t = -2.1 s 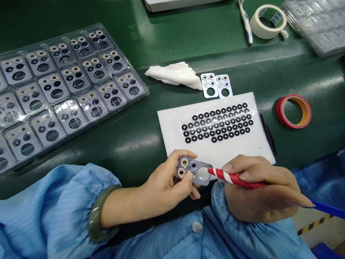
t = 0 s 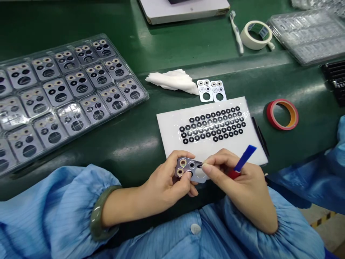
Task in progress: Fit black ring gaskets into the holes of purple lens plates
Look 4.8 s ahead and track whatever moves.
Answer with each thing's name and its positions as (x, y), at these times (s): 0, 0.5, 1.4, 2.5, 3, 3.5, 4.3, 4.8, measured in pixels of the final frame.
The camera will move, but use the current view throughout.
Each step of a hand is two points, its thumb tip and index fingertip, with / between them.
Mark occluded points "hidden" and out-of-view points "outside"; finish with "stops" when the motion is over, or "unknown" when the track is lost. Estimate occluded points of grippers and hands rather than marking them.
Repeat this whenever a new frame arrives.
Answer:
purple lens plate: (191, 170) (188, 169) (190, 172) (114, 103) (7, 81) (31, 97) (32, 102) (32, 102)
red and blue pick tool: (237, 170) (217, 171) (223, 172) (276, 172) (268, 168) (262, 166) (228, 88) (232, 83)
white foam pad with gasket sheet: (211, 138) (211, 138) (211, 138) (211, 138) (211, 138) (211, 138) (201, 143) (201, 141)
black ring gasket: (200, 166) (189, 164) (191, 167) hidden hidden hidden hidden hidden
left hand: (192, 173)/(193, 160) (192, 171)/(191, 161) (191, 168)/(190, 169) (118, 94)/(111, 97) (23, 79)/(26, 73) (33, 95)/(17, 82) (174, 149)/(178, 132) (186, 167)/(196, 157)
right hand: (204, 164)/(204, 168) (195, 165)/(193, 168) (201, 166)/(200, 172) (245, 160)/(231, 150) unknown

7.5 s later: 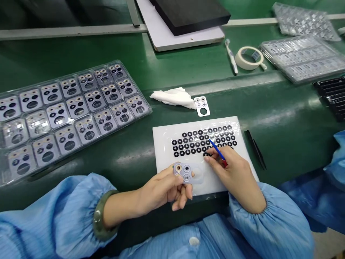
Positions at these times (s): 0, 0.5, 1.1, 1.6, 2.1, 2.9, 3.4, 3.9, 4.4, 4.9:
purple lens plate: (187, 173) (190, 174) (189, 171) (190, 174) (189, 171) (189, 175) (190, 176) stops
red and blue pick tool: (223, 160) (226, 161) (231, 175) (233, 178) (233, 177) (217, 185) (229, 182) (267, 186) (258, 200) (246, 216)
black ring gasket: (205, 155) (206, 155) (202, 175) (203, 178) (204, 177) (189, 179) (189, 180) (188, 182) stops
left hand: (186, 176)/(189, 180) (185, 177)/(192, 181) (187, 176)/(192, 178) (187, 178)/(190, 181) (187, 175)/(189, 178) (190, 182)/(192, 182) (189, 181)/(192, 180) (192, 180)/(190, 184) (192, 182)/(189, 188) (192, 181)/(190, 188)
right hand: (208, 157)/(208, 155) (211, 156)/(210, 158) (203, 173)/(205, 178) (204, 177)/(205, 181) (206, 177)/(207, 181) (194, 181)/(193, 187) (207, 173)/(207, 166) (267, 165)/(235, 168) unknown

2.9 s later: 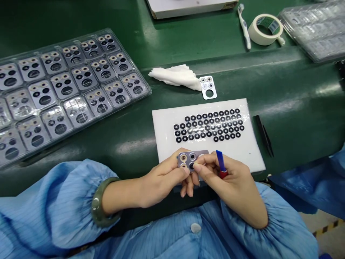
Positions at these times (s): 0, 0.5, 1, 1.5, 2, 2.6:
red and blue pick tool: (223, 170) (236, 168) (284, 172) (274, 185) (262, 204) (252, 187)
left hand: (194, 168)/(196, 168) (193, 167)/(196, 166) (196, 166)/(193, 170) (196, 167)/(193, 174) stops
right hand: (197, 167)/(197, 173) (212, 159)/(212, 151) (284, 149)/(245, 153) unknown

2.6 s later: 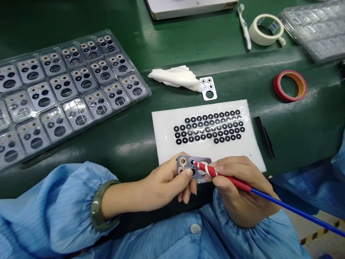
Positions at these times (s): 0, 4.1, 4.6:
red and blue pick tool: (253, 191) (291, 178) (234, 146)
right hand: (209, 178)/(214, 173) (293, 158)/(259, 179) (215, 143)/(219, 139)

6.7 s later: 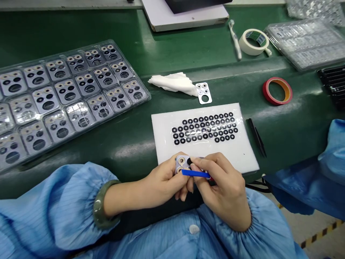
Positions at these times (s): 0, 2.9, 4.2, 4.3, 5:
purple lens plate: (189, 165) (9, 108) (22, 109) stops
purple lens plate: (203, 94) (201, 91) (188, 169) (191, 168) (202, 164)
red and blue pick tool: (205, 175) (211, 93) (244, 142) (246, 144) (228, 148)
left hand: (195, 169)/(191, 174) (26, 111)/(17, 102) (195, 166)/(186, 166) (197, 166)/(189, 167) (197, 166)/(202, 168)
right hand: (200, 169)/(193, 162) (200, 100)/(210, 100) (224, 139)/(221, 145) (229, 142)/(228, 145) (219, 144)/(217, 143)

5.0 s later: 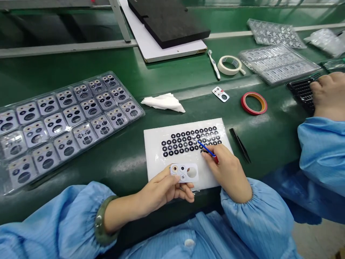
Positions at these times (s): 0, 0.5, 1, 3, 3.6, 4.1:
purple lens plate: (184, 173) (184, 174) (182, 175) (185, 182) stops
red and blue pick tool: (214, 157) (224, 161) (206, 178) hidden (228, 186) (237, 178)
black ring gasket: (203, 152) (202, 157) (183, 179) (183, 185) stops
left hand: (184, 175)/(189, 176) (183, 178)/(189, 175) (183, 179)/(189, 178) (187, 184)/(190, 180) stops
right hand: (206, 153)/(205, 153) (205, 158)/(204, 161) (188, 177)/(186, 180) unknown

